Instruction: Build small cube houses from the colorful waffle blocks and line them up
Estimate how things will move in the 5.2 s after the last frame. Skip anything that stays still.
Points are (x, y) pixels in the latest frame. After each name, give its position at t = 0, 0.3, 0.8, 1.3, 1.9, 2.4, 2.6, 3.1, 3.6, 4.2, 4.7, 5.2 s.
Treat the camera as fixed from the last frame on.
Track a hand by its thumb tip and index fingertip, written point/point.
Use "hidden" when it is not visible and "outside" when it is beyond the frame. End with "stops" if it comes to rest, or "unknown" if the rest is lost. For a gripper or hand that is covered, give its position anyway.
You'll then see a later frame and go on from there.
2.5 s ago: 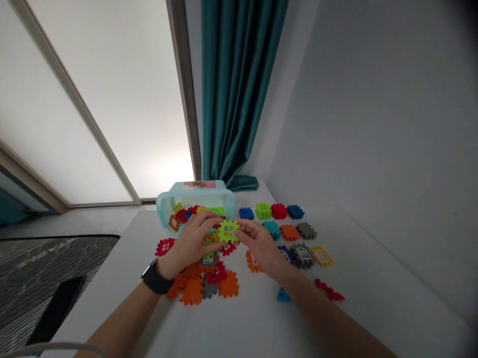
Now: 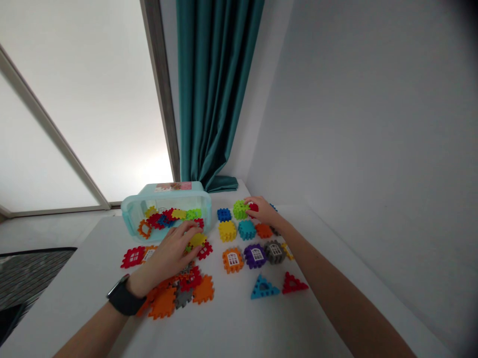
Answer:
red waffle block with pink window: hidden hidden hidden hidden hidden hidden hidden hidden hidden (169, 221) (165, 244) (152, 248)
dark blue waffle block: (163, 220) (163, 220) (163, 220) (163, 220) (163, 220) (163, 220) (163, 220) (163, 220) (169, 221) (179, 222) (176, 236) (173, 254)
yellow waffle block: (179, 214) (179, 214) (179, 214) (179, 214) (179, 214) (179, 214) (179, 214) (179, 214) hidden hidden (171, 272) (176, 267)
left hand: (200, 247)/(204, 235) (199, 247)/(204, 235) (199, 248)/(204, 236) (198, 248)/(204, 236) (198, 249)/(204, 240) (193, 246)/(197, 238) (190, 248)/(193, 242) (148, 261)/(158, 255) (132, 261)/(144, 257) (139, 260)/(146, 251) (165, 266)/(159, 246) (152, 258)/(147, 243)

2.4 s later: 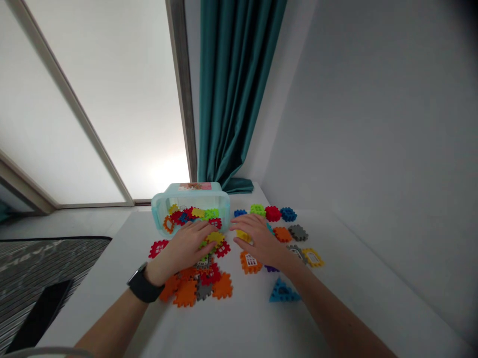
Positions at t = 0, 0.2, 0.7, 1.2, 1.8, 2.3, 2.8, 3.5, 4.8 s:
red waffle block with pink window: hidden hidden hidden hidden (191, 218) (188, 239) (176, 242) (185, 248) (193, 250)
dark blue waffle block: (184, 218) (184, 218) (184, 218) (190, 218) (201, 219) (199, 232) (196, 248) (160, 264) (160, 264)
yellow waffle block: (198, 212) (198, 212) (198, 212) hidden hidden (194, 265) (199, 261) stops
left hand: (214, 243)/(218, 236) (211, 244)/(214, 239) (174, 253)/(181, 249) (160, 252)/(169, 249) (166, 252)/(172, 243) (187, 260)/(183, 240) (176, 251)/(172, 237) (182, 258)/(181, 240) (189, 263)/(186, 250)
right hand: (236, 239)/(229, 233) (229, 245)/(221, 240) (205, 244)/(198, 236) (177, 225)/(179, 213) (191, 220)/(189, 218) (192, 238)/(191, 234) (202, 234)/(202, 222) (194, 257)/(183, 241) (200, 244)/(200, 243)

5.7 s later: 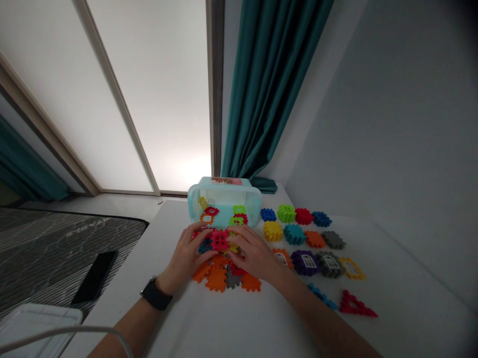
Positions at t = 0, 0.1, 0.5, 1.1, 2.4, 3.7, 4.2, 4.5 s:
red waffle block with pink window: (220, 240) (220, 240) (221, 240) (221, 243) (224, 242) (222, 241) (222, 240) (239, 240)
left hand: (215, 250)/(213, 231) (215, 250)/(213, 231) (215, 250)/(215, 231) (210, 244)/(217, 235) (213, 251)/(215, 238) (216, 253)/(217, 234) (218, 251)/(218, 233) (231, 252)/(231, 232)
right hand: (231, 249)/(224, 244) (231, 249)/(225, 244) (232, 249)/(226, 245) (228, 244)/(223, 242) (233, 236)/(228, 234) (228, 246)/(224, 235) (230, 249)/(224, 239) (248, 249)/(241, 240)

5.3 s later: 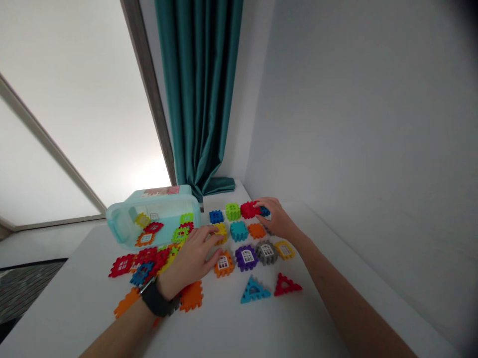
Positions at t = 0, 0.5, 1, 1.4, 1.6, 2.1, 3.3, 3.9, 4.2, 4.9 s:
left hand: (217, 250)/(223, 242) (219, 246)/(224, 242) (219, 246)/(224, 242) (219, 246)/(223, 242) (219, 247)/(223, 243) (218, 247)/(223, 243) (181, 257)/(186, 251) (123, 281)/(135, 272) stops
right hand: (259, 216)/(254, 210) (256, 210)/(253, 207) (255, 212)/(252, 209) (255, 212)/(251, 210) (255, 213)/(251, 210) (254, 213)/(252, 211) (208, 245)/(199, 241) (164, 255)/(157, 252) (151, 242)/(148, 239) (151, 242)/(151, 243)

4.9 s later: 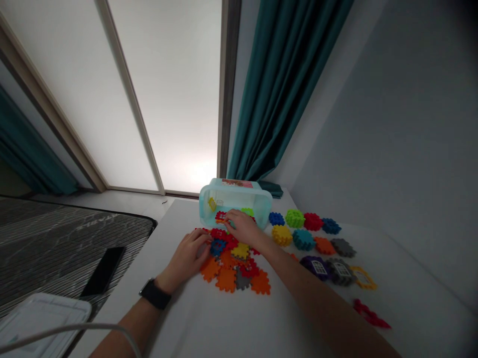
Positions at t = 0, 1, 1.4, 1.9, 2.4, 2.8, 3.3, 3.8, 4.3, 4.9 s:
orange waffle block with white window: (223, 221) (256, 252) (263, 259) (256, 263) (257, 264) (259, 264) (261, 264) (260, 263) (260, 263) (265, 266)
left hand: (209, 247)/(215, 243) (253, 251)/(249, 251) (254, 273)/(251, 243) (247, 270)/(249, 251) (247, 271)/(250, 252) (250, 271)/(252, 252) (251, 271)/(254, 251) (252, 272)/(254, 252) (253, 275)/(254, 254) (259, 270)/(254, 265)
right hand: (225, 224)/(223, 225) (263, 255)/(259, 245) (270, 264)/(269, 245) (269, 272)/(266, 255) (270, 277)/(262, 268) (272, 275)/(265, 268) (274, 276)/(268, 271) (274, 276)/(268, 270) (275, 277)/(270, 265) (273, 270)/(266, 267)

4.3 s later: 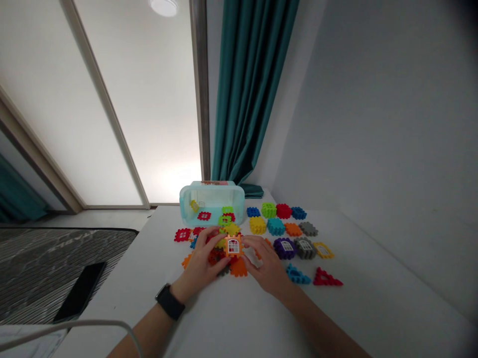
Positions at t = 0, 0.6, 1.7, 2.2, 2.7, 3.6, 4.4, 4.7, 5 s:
orange waffle block with white window: (233, 246) (237, 247) (235, 251) (235, 252) (233, 255) (234, 252) (260, 239) (266, 243) (265, 245)
left hand: (228, 257)/(228, 238) (230, 249)/(229, 248) (229, 248)/(226, 247) (233, 256)/(231, 250) (234, 265)/(231, 250) (229, 263)/(229, 245) (254, 252)/(253, 234) (261, 256)/(260, 235) (262, 258)/(260, 236)
right hand: (246, 255)/(240, 244) (242, 247)/(239, 249) (240, 249)/(239, 258) (246, 254)/(240, 254) (243, 262)/(234, 250) (242, 262)/(234, 251) (266, 249)/(261, 239) (274, 250)/(269, 242) (273, 254)/(270, 248)

